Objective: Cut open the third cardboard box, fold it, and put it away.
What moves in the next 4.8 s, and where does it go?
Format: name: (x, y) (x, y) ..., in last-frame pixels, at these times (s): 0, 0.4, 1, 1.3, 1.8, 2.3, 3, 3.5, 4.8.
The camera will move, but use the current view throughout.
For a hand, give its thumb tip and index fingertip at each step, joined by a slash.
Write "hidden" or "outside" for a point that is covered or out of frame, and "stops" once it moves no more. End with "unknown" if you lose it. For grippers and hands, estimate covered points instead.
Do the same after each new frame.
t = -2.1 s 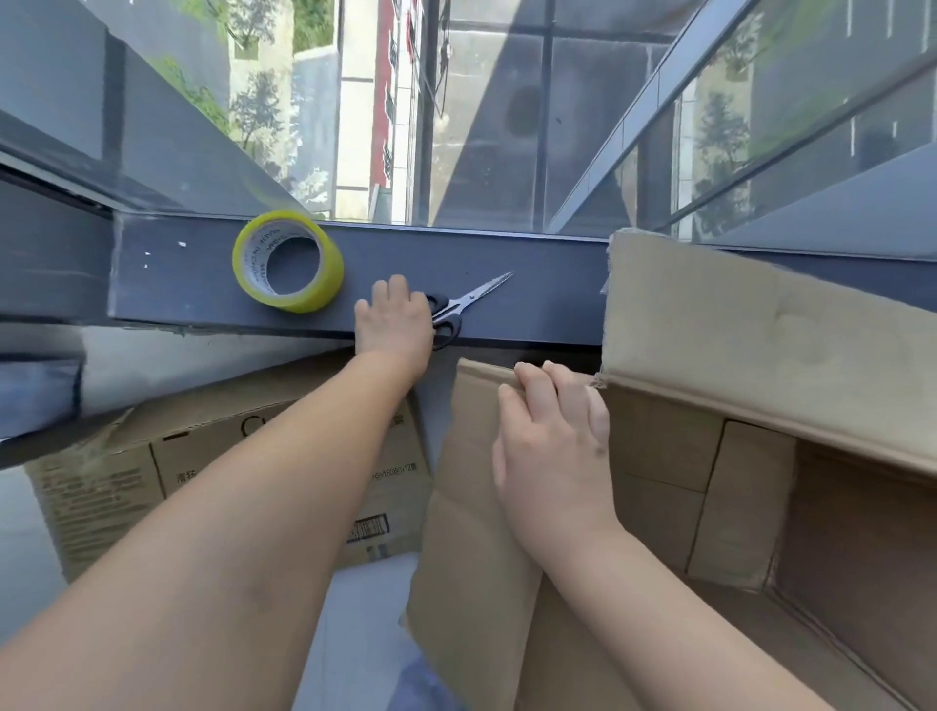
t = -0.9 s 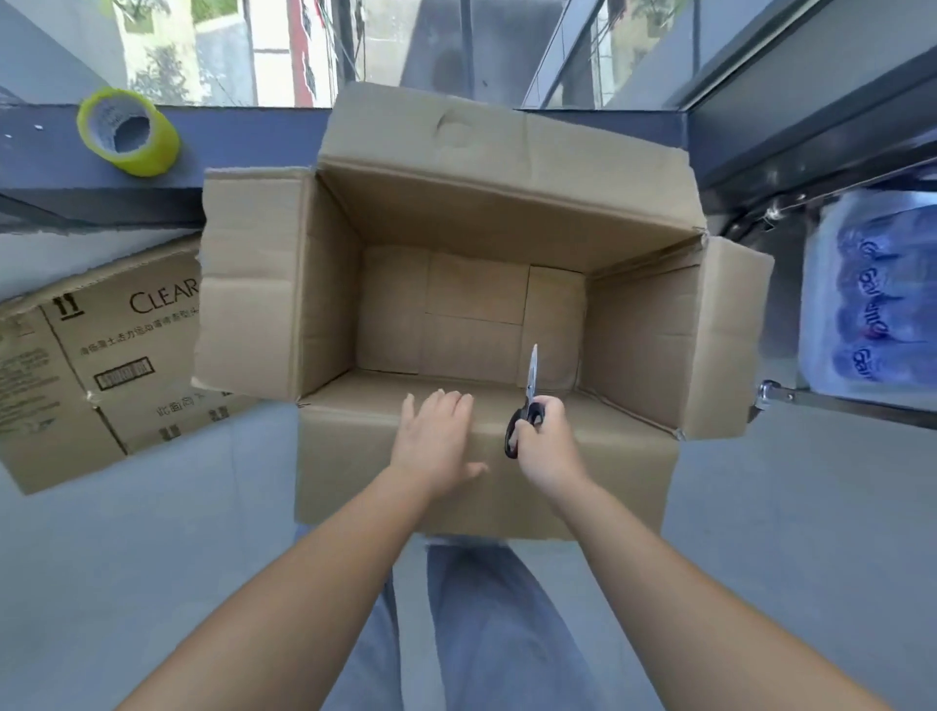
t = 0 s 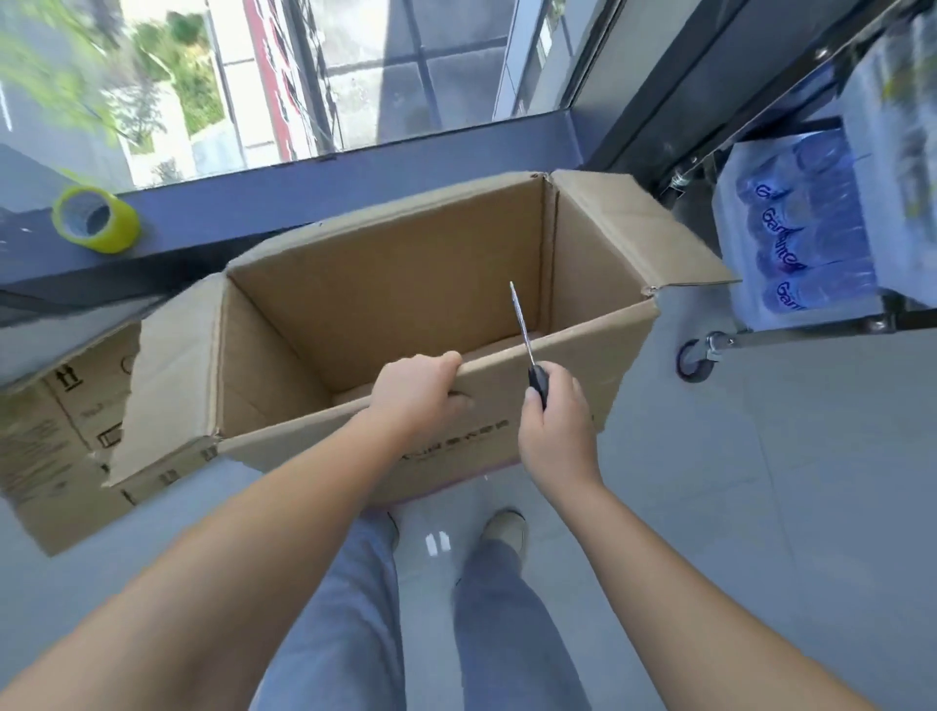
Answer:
black-handled scissors: (531, 359) (569, 383) (452, 413) (485, 409) (636, 364) (617, 366) (579, 332) (518, 373) (190, 385)
cardboard detergent box with purple stripe: (425, 337) (555, 421) (457, 389) (451, 390) (487, 357) (508, 352) (465, 367) (364, 412) (206, 480)
left hand: (472, 390)/(450, 375) (537, 410)/(505, 409) (428, 396)/(379, 394) (443, 384)/(448, 329) (589, 314)/(576, 292) (606, 297)/(587, 250) (581, 296)/(551, 255) (530, 310)/(493, 285) (130, 345)/(123, 291)
right hand: (534, 387)/(527, 367) (586, 421)/(578, 386) (467, 449)/(468, 402) (490, 445)/(502, 399) (630, 384)/(641, 360) (617, 379)/(628, 365) (578, 329)/(577, 329) (478, 378)/(523, 352) (111, 471)/(218, 355)

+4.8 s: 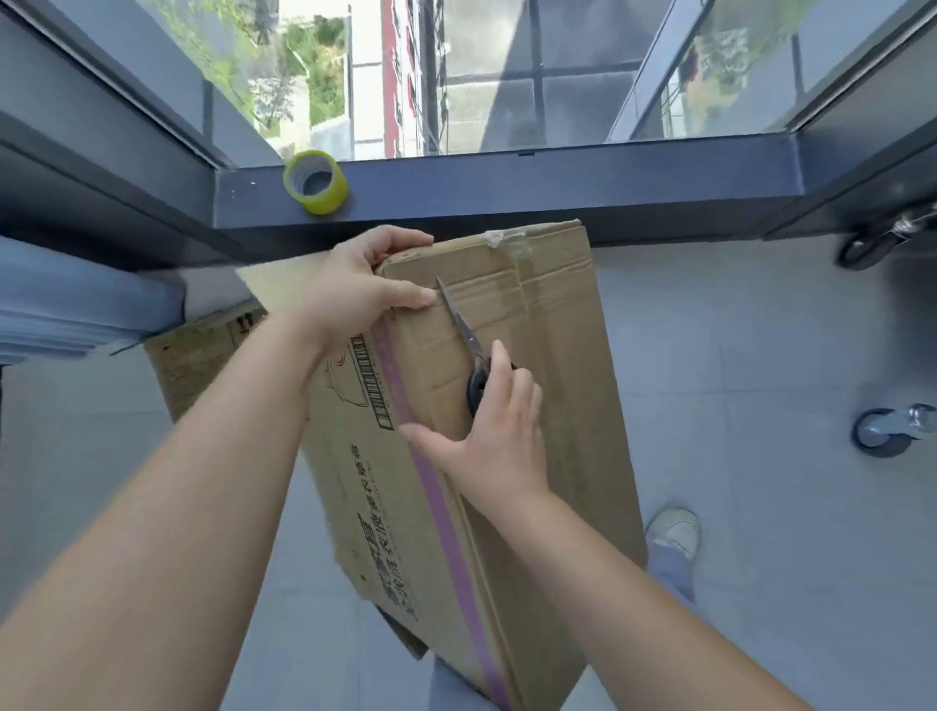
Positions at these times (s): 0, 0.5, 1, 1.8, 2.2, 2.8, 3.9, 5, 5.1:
black-handled scissors: (474, 349) (352, 413) (400, 485) (243, 541) (251, 506) (274, 287) (298, 287) (282, 313) (276, 311)
cardboard detergent box with purple stripe: (468, 447) (399, 435) (321, 457) (245, 466) (184, 483) (206, 430) (263, 412) (274, 435) (271, 438)
left hand: (434, 299)/(442, 246) (294, 383)/(254, 352) (251, 412)/(200, 383) (218, 569)/(216, 525) (242, 522)/(236, 546) (191, 293)/(242, 305) (300, 361)/(281, 313) (249, 407)/(239, 345) (246, 417)/(246, 351)
right hand: (397, 418)/(497, 325) (341, 447)/(371, 391) (388, 504)/(403, 484) (251, 559)/(245, 562) (244, 538)/(283, 510) (298, 274)/(314, 282) (353, 288)/(342, 294) (301, 347)/(288, 353) (295, 348)/(281, 353)

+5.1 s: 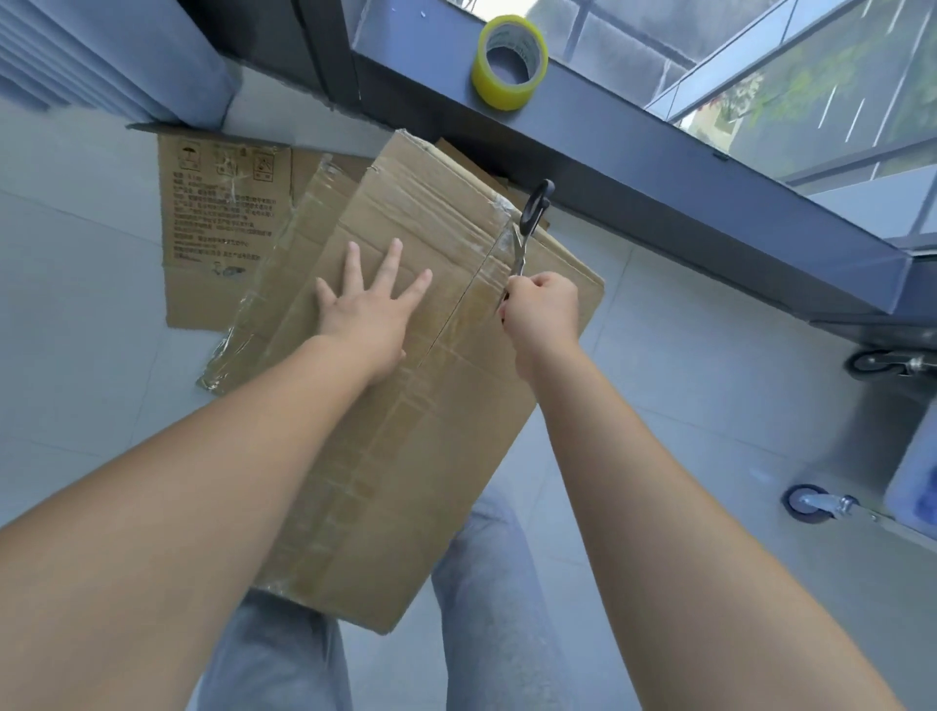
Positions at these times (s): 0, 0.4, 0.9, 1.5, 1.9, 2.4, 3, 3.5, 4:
black-handled scissors: (523, 246) (479, 235) (433, 300) (340, 461) (291, 530) (221, 662) (223, 656) (228, 669) (315, 680)
cardboard detergent box with purple stripe: (417, 374) (381, 379) (391, 367) (390, 379) (376, 395) (343, 432) (338, 456) (341, 449) (352, 442)
left hand: (399, 340)/(425, 261) (334, 352)/(393, 292) (340, 364)/(395, 293) (331, 387)/(360, 324) (256, 519)/(284, 463) (267, 507)/(293, 451) (153, 558)/(218, 510) (153, 577)/(233, 522) (162, 592)/(236, 524)
right hand: (517, 295)/(514, 300) (483, 284)/(477, 279) (444, 339)/(438, 336) (346, 495)/(333, 509) (308, 538)/(291, 562) (226, 678)/outside outside/(242, 696) (297, 675)/(283, 664) (375, 705)/(364, 688)

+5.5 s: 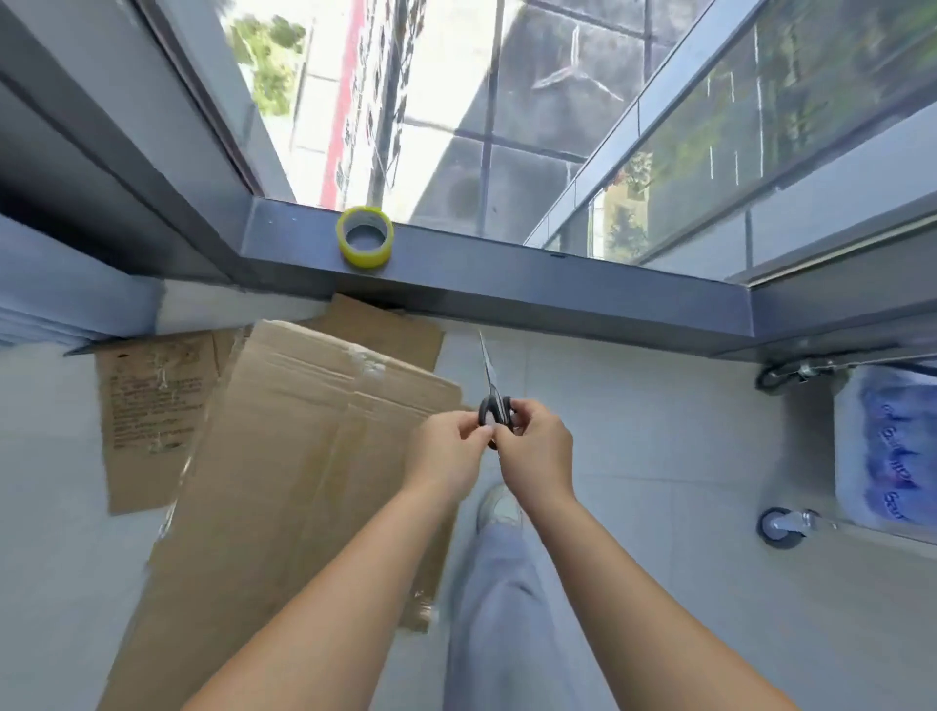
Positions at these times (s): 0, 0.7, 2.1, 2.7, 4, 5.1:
black-handled scissors: (493, 396) (523, 274) (514, 289) stops
cardboard detergent box with purple stripe: (293, 498) (293, 498) (276, 565) (279, 590) (217, 609) (291, 557)
left hand: (490, 424)/(507, 423) (523, 317)/(516, 300) (259, 693)/(278, 620) (296, 671)/(311, 613) (104, 672)/(39, 602) (267, 532)/(157, 490)
right hand: (493, 428)/(487, 416) (548, 280)/(542, 279) (276, 624)/(271, 588) outside (403, 709)/(427, 628) (423, 585)/(436, 511)

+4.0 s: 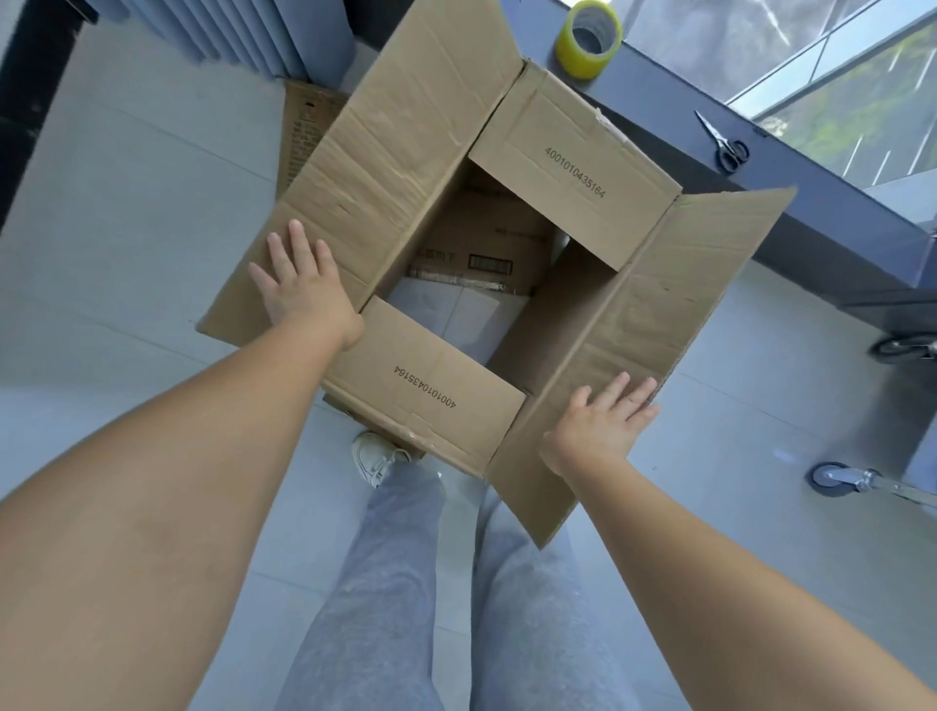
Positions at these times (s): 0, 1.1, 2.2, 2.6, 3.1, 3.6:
cardboard detergent box with purple stripe: (483, 271) (517, 274) (525, 271) (506, 268) (487, 267) (498, 275)
left hand: (349, 310)/(312, 235) (468, 267)/(406, 186) (403, 247)/(404, 217) (439, 263)/(410, 201) (483, 354)/(457, 355) (399, 413)/(322, 427)
right hand: (564, 428)/(592, 382) (588, 356)/(610, 305) (597, 383)/(585, 341) (603, 348)/(598, 313) (583, 251)/(575, 171) (675, 160)/(663, 151)

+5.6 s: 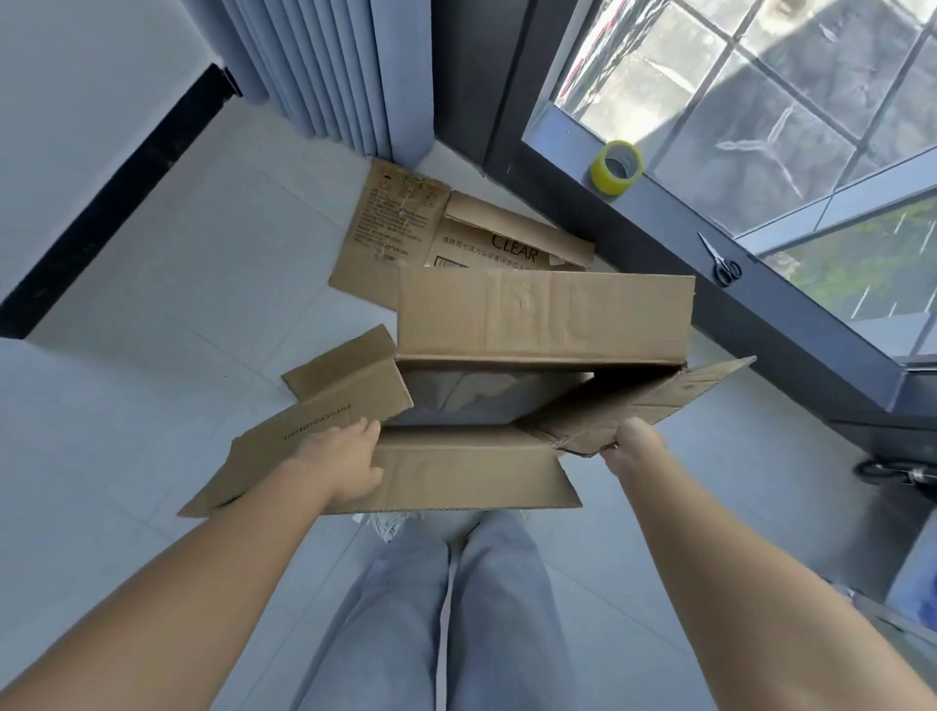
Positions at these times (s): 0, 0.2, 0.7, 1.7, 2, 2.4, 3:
cardboard detergent box with purple stripe: (483, 396) (488, 399) (493, 383) (461, 398) (473, 376) (491, 230) (377, 294)
left hand: (374, 460)/(376, 408) (415, 527)/(396, 407) (385, 458)/(373, 384) (387, 472)/(376, 448) (384, 387)/(362, 389) (270, 256)/(267, 224) (248, 359)/(280, 318)
right hand: (617, 430)/(619, 423) (621, 434)/(626, 425) (625, 419)/(626, 404) (558, 367)/(536, 309) (588, 330)/(583, 329) (678, 276)/(665, 266) (466, 447)/(450, 402)

